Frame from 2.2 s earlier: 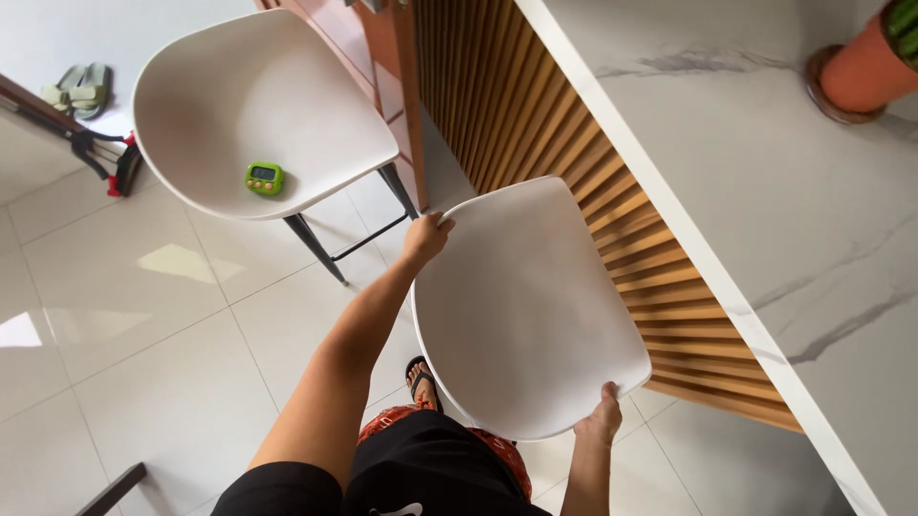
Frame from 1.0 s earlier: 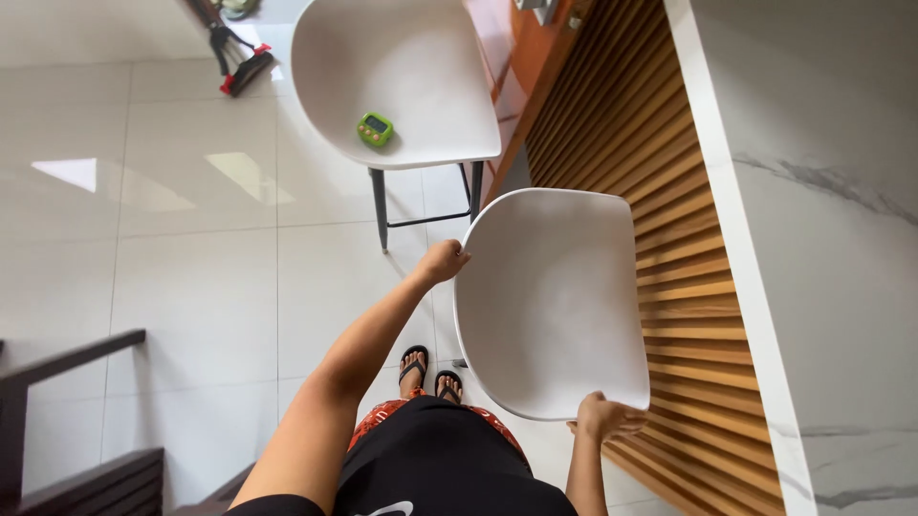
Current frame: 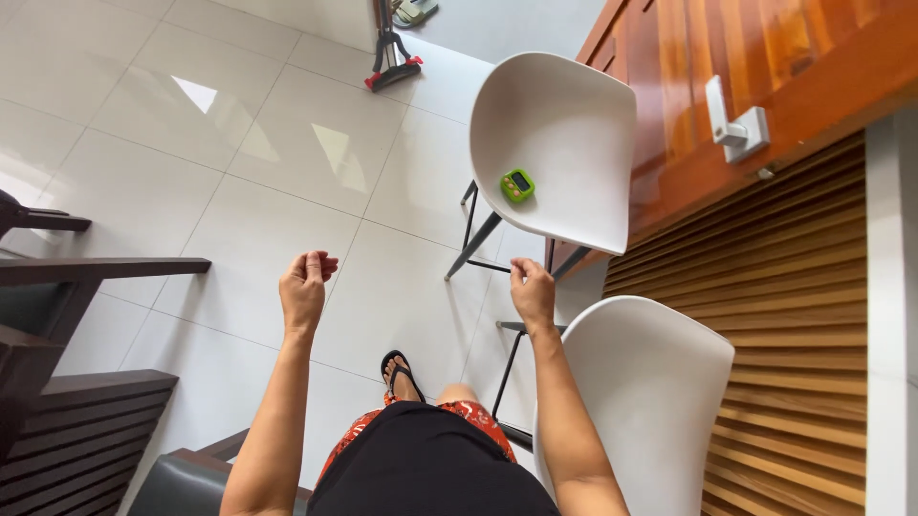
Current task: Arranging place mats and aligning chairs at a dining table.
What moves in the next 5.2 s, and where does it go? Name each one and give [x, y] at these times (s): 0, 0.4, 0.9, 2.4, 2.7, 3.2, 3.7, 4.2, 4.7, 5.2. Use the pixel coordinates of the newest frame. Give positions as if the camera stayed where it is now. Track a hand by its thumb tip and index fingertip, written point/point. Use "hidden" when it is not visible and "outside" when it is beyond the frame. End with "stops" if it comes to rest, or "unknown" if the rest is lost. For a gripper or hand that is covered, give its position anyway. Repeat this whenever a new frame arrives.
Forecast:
dark wooden padded armchair: [36, 312] [36, 312] [36, 312] [36, 312] [36, 312] [36, 312] [36, 312] [36, 312] [36, 312] [88, 279]
left hand: [313, 253]/[326, 256] [307, 203]/[321, 208] [337, 142]/[350, 148] outside/[33, 145] outside outside outside outside outside outside
right hand: [514, 265]/[512, 260] [517, 201]/[522, 192] [515, 197]/[514, 186] [150, 41]/[157, 47] outside/[34, 7] outside outside outside outside outside

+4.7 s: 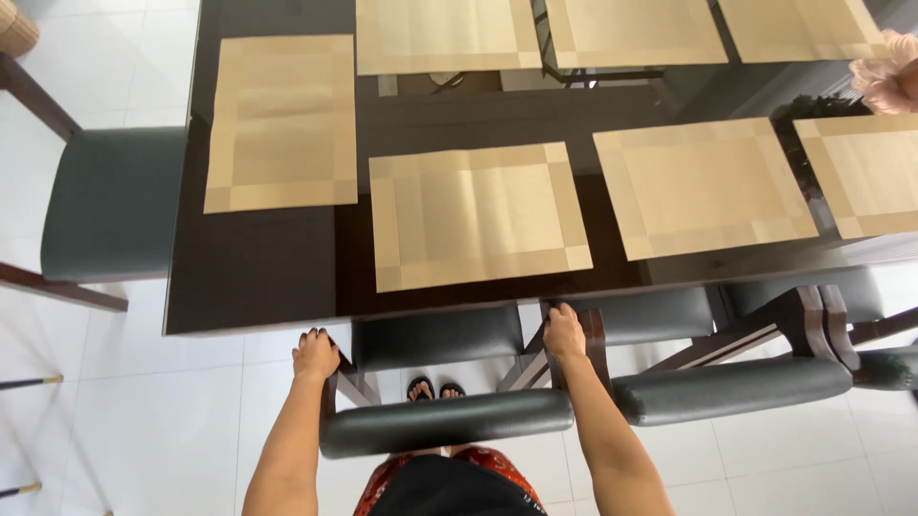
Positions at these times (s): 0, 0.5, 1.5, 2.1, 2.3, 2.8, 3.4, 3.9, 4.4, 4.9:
dark wooden padded armchair: [438, 355] [438, 350] [441, 365] [432, 395] [432, 403] [436, 442] [445, 474] [445, 471] [444, 471] [409, 452]
left hand: [336, 348]/[324, 335] [338, 345]/[326, 337] [339, 383]/[325, 369] [316, 457]/[304, 438] [309, 486]/[298, 464] outside outside outside outside outside
right hand: [547, 321]/[549, 312] [540, 323]/[549, 313] [554, 361]/[558, 344] [550, 427]/[550, 413] [548, 456]/[550, 439] outside/[562, 499] outside outside outside outside

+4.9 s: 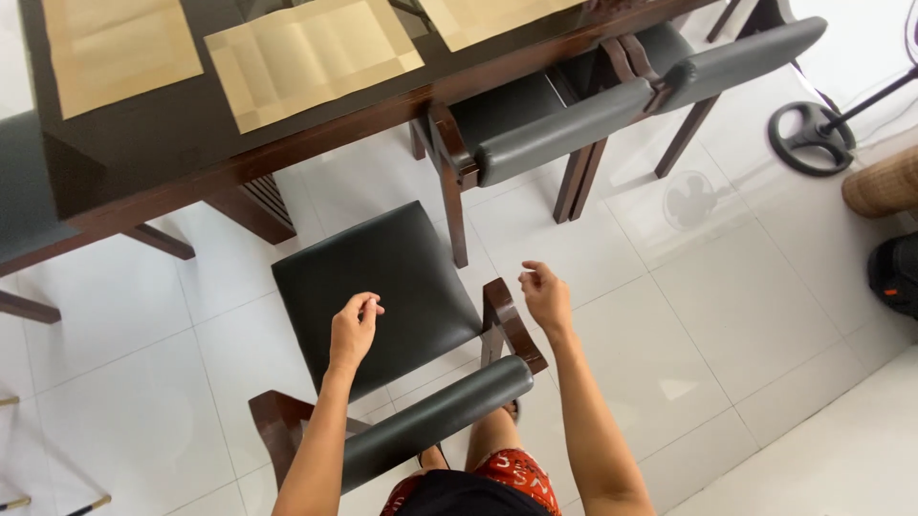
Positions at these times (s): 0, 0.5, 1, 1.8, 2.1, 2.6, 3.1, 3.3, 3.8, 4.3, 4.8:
dark wooden padded armchair: [524, 122] [524, 122] [524, 122] [524, 122] [524, 122] [524, 122] [524, 122] [524, 122] [526, 124] [532, 121] [537, 139]
left hand: [374, 302]/[376, 299] [484, 239]/[480, 236] [516, 124]/[496, 111] [499, 61]/[474, 59] [491, 48]/[462, 43] [484, 54]/[457, 44] [458, 78]/[449, 81] [458, 106]/[443, 104] [451, 126]/[435, 128] [459, 128]/[440, 131] [471, 164]/[453, 164]
right hand: [523, 277]/[523, 267] [652, 205]/[646, 198] [664, 88]/[660, 83] [606, 17]/[605, 17] outside [575, 4]/outside [595, 17]/[595, 22] [593, 44]/[590, 34] [597, 63]/[600, 61] [601, 55]/[605, 50] [620, 88]/[615, 75]

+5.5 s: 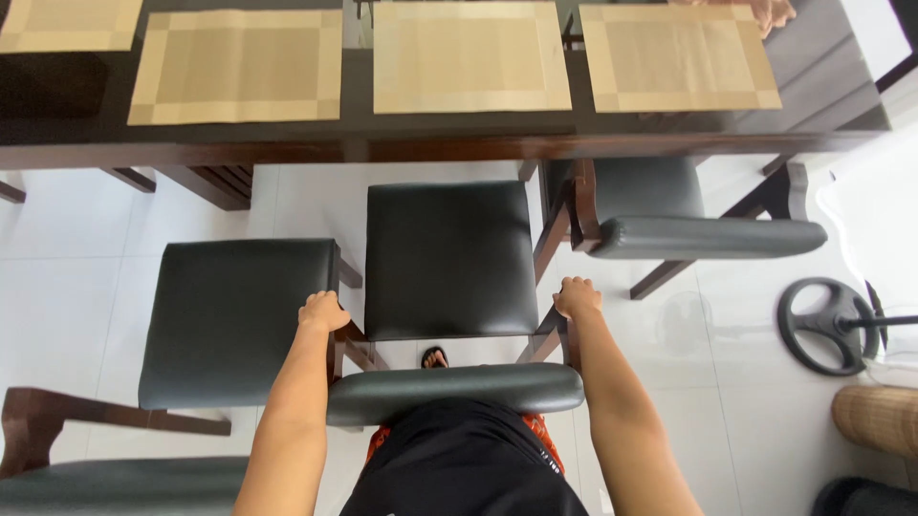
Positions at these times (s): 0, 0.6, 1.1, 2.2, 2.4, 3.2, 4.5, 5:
dark wooden padded armchair: [450, 284] [465, 322] [462, 344] [459, 351] [441, 341] stops
left hand: [339, 317]/[333, 301] [367, 375]/[357, 359] [359, 406]/[349, 384] [355, 414]/[352, 411] [399, 375]/[392, 358] [638, 361]/[622, 337] [682, 182]/[657, 171] [613, 171]/[585, 164]
right hand: [554, 298]/[564, 288] [585, 342]/[592, 328] [579, 368]/[586, 351] [579, 397]/[585, 375] [576, 396]/[584, 374] [791, 366]/[785, 350] [836, 174]/[826, 170] [787, 150]/[784, 149]

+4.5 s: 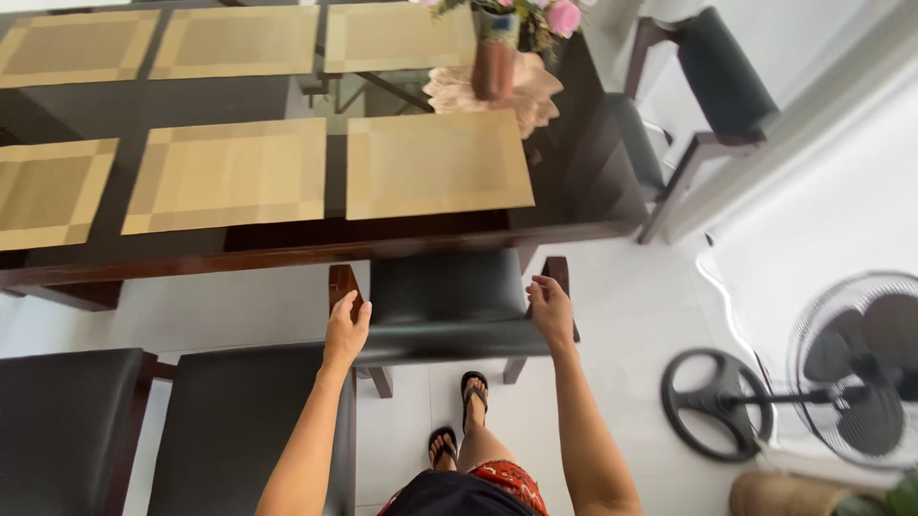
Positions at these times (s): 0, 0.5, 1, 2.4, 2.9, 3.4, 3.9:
dark wooden padded armchair: [448, 301] [448, 301] [448, 301] [460, 318] [452, 346] [460, 384] [493, 400]
left hand: [366, 300]/[353, 286] [357, 278]/[334, 270] [352, 285]/[331, 272] [362, 323]/[353, 311] [346, 389]/[338, 373] [352, 415]/[341, 397] [386, 434]/[377, 415]
right hand: [533, 281]/[531, 276] [538, 247]/[541, 244] [543, 272]/[548, 263] [562, 291]/[564, 281] [561, 338]/[561, 327] [582, 404]/[582, 390] [626, 432]/[625, 418]

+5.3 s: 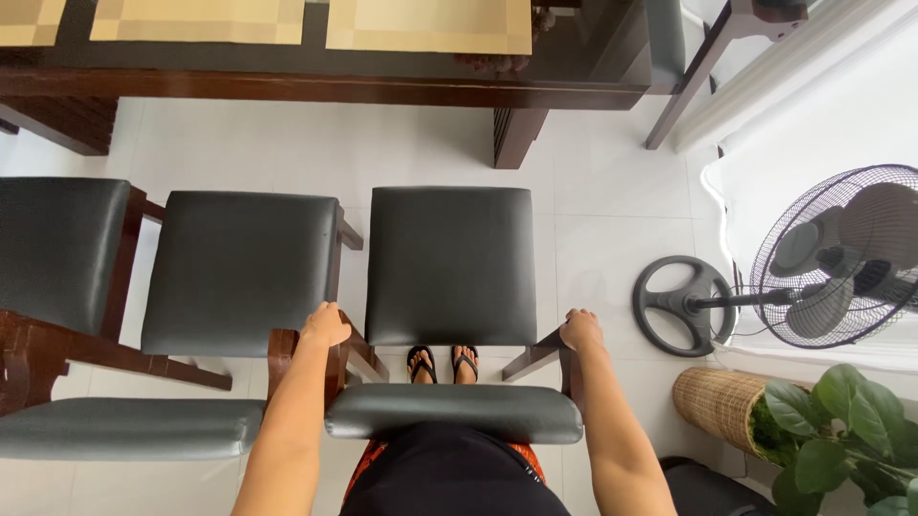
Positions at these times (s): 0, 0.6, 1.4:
left hand: [340, 326]/[333, 308] [363, 303]/[354, 301] [215, 398]/[221, 388]
right hand: [566, 324]/[569, 315] [540, 295]/[545, 293] [396, 292]/[395, 286]

